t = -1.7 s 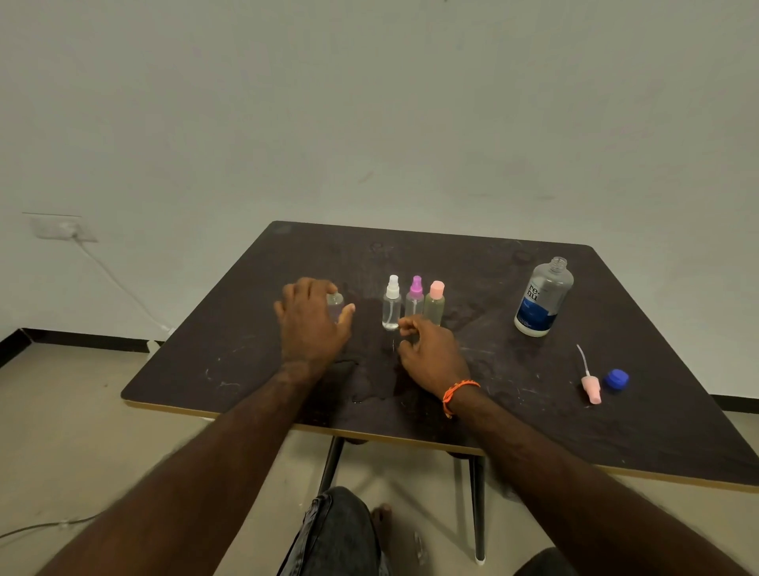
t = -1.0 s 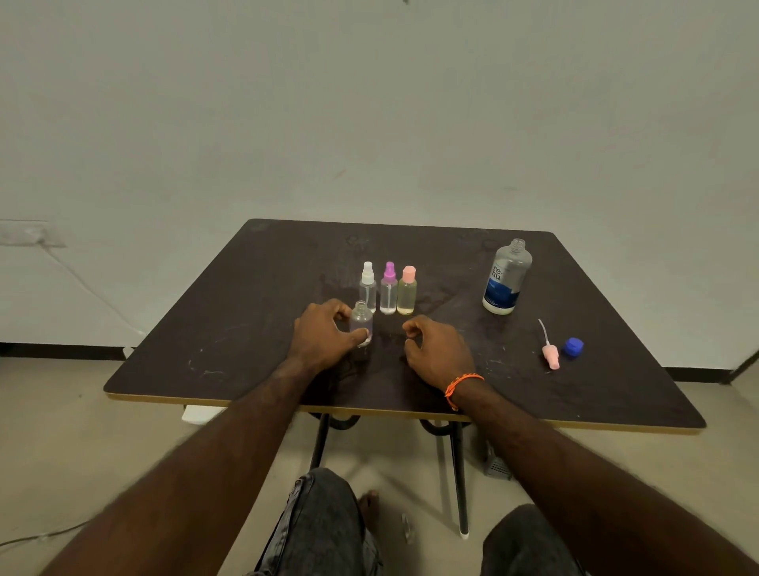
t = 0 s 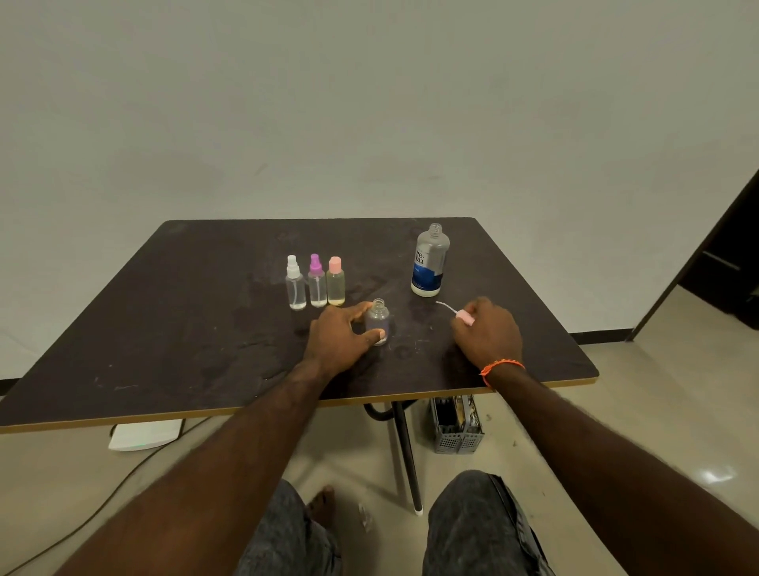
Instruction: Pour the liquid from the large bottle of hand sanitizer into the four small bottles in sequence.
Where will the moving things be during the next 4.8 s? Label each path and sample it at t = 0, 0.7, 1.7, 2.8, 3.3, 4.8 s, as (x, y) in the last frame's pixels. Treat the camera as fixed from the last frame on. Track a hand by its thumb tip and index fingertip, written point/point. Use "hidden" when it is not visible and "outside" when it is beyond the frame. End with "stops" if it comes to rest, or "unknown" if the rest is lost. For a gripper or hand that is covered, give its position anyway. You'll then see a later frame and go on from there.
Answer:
small wide clear spray bottle: (377, 322) (377, 322) (375, 327) (377, 327) (375, 330) (273, 295)
pink spray pump with tube: (465, 317) (395, 280) (378, 296) (379, 298) (378, 298) (268, 270)
left hand: (385, 331)/(367, 300) (388, 332)/(376, 298) (383, 335)/(378, 315) (388, 334)/(376, 309) (384, 335)/(377, 314) (277, 316)/(248, 277)
right hand: (453, 316)/(463, 312) (392, 285)/(389, 283) (363, 310)/(385, 280) (373, 306)/(384, 284) (367, 312)/(382, 298) (316, 323)/(304, 304)

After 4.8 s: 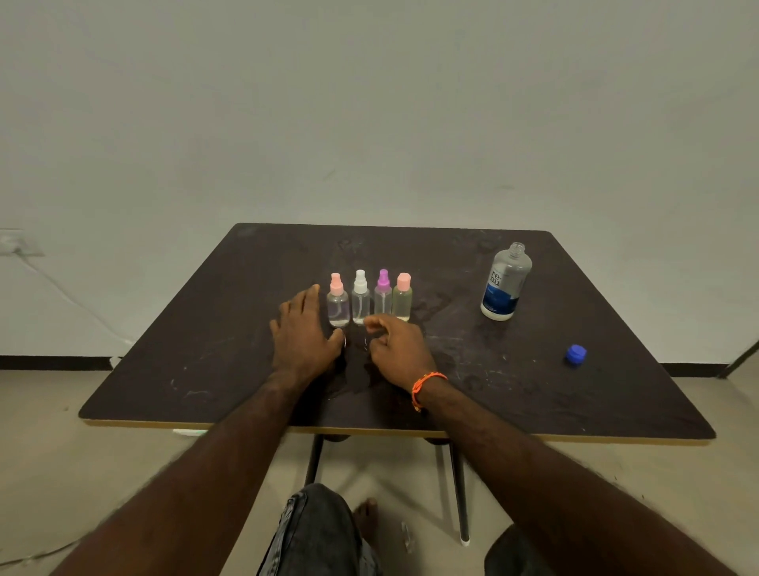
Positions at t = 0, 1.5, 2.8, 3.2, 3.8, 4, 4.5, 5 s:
large sanitizer bottle with blue label: (505, 283) (507, 286) (469, 345) stops
blue screw cap: (575, 354) hidden (579, 353) (547, 336) (482, 300) stops
left hand: (342, 331)/(316, 289) (518, 296)/(496, 267) (484, 357)/(457, 309) (482, 356)/(458, 309) (481, 358)/(460, 318) stops
right hand: (383, 344)/(370, 322) (513, 302)/(521, 260) (567, 358)/(569, 337) (534, 336)/(538, 321) (475, 304)/(478, 289) (468, 306)/(485, 291) (461, 306)/(482, 291) (461, 308)/(476, 290)

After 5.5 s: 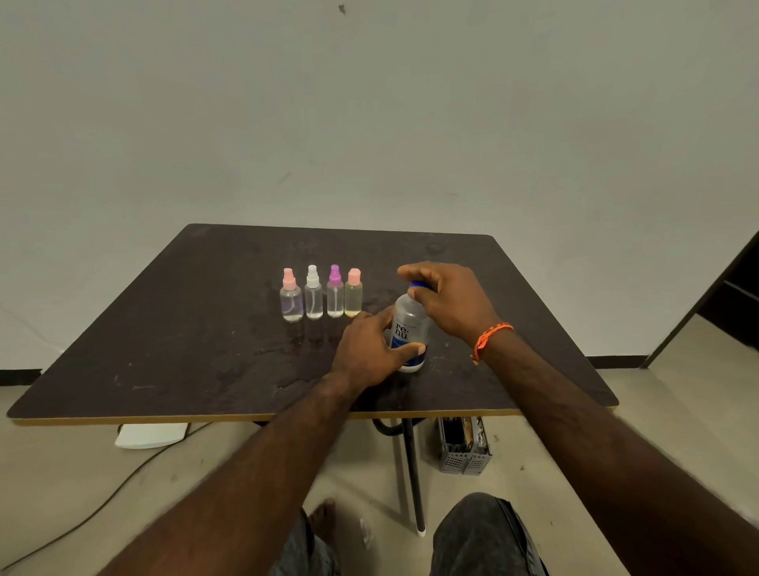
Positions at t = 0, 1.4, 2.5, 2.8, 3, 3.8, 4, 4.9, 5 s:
large sanitizer bottle with blue label: (410, 331) (411, 332) (410, 331) (410, 331) (411, 331) (462, 320) (487, 319) stops
blue screw cap: (419, 286) (418, 288) (418, 287) (420, 286) (419, 286) (470, 281) (500, 279) stops
left hand: (421, 343)/(404, 309) (419, 345)/(402, 311) (419, 349)/(401, 314) (419, 348)/(402, 317) (418, 349)/(402, 317) (467, 341)/(455, 312) (491, 337)/(477, 312) (356, 349)/(336, 313) (331, 346)/(311, 313)
right hand: (414, 290)/(403, 269) (419, 296)/(407, 274) (408, 293)/(415, 279) (400, 295)/(409, 270) (403, 292)/(417, 283) (459, 329)/(471, 305) (485, 326)/(496, 304) (384, 343)/(390, 318) (366, 339)/(372, 311)

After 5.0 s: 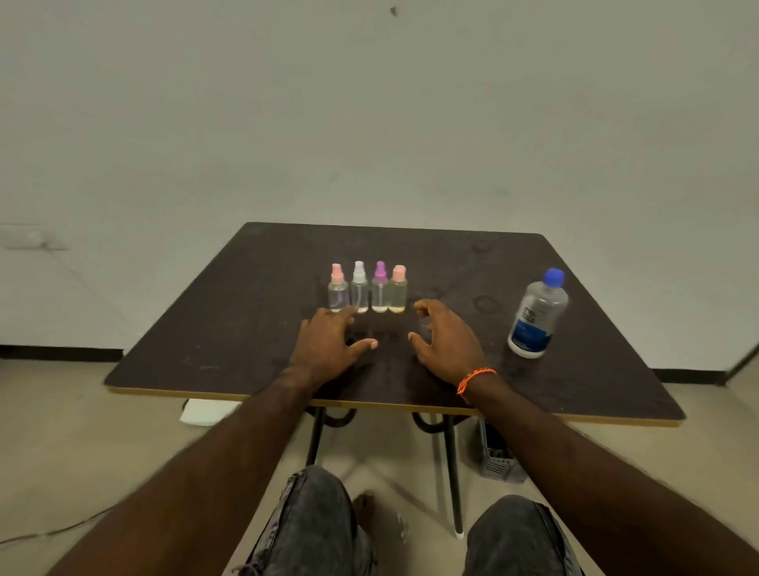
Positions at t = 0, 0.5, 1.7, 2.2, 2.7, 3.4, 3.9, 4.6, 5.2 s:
small wide clear spray bottle: (338, 296) (338, 296) (324, 291) (318, 262) (314, 237) (313, 228) stops
pink spray pump with tube: (337, 273) (337, 273) (322, 272) (316, 244) (312, 219) (311, 210) stops
three slim bottles with white, purple and pink tops: (379, 289) (379, 289) (358, 282) (348, 255) (341, 233) (339, 222) stops
left hand: (376, 339)/(358, 306) (350, 310)/(321, 281) (343, 298)/(342, 285) (337, 267)/(333, 257) (328, 242)/(330, 232) (331, 235)/(315, 214) (325, 255)/(300, 224) (403, 341)/(378, 289) (473, 363)/(476, 294)
right hand: (410, 333)/(417, 307) (394, 306)/(417, 269) (355, 292)/(359, 279) (345, 263)/(349, 252) (338, 238)/(341, 229) (334, 231)/(344, 217) (361, 244)/(373, 216) (414, 338)/(419, 295) (503, 359)/(512, 337)

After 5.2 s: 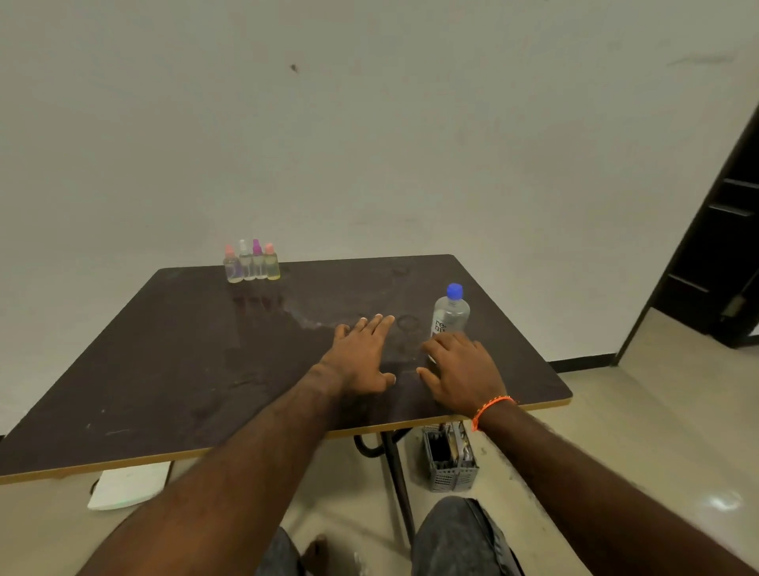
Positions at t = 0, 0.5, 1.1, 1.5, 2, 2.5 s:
large sanitizer bottle with blue label: (448, 322) (448, 322) (440, 335) (436, 331) (416, 259) (413, 241)
blue screw cap: (454, 291) (454, 291) (445, 297) (442, 293) (420, 221) (416, 212)
left hand: (395, 378)/(390, 314) (446, 339)/(419, 292) (440, 337)/(426, 301) (439, 336)/(432, 310) (419, 261)/(413, 249) (398, 263)/(410, 238)
right hand: (419, 369)/(425, 348) (452, 352)/(474, 311) (444, 346)/(457, 314) (430, 343)/(445, 311) (412, 264)/(423, 238) (416, 252)/(421, 232)

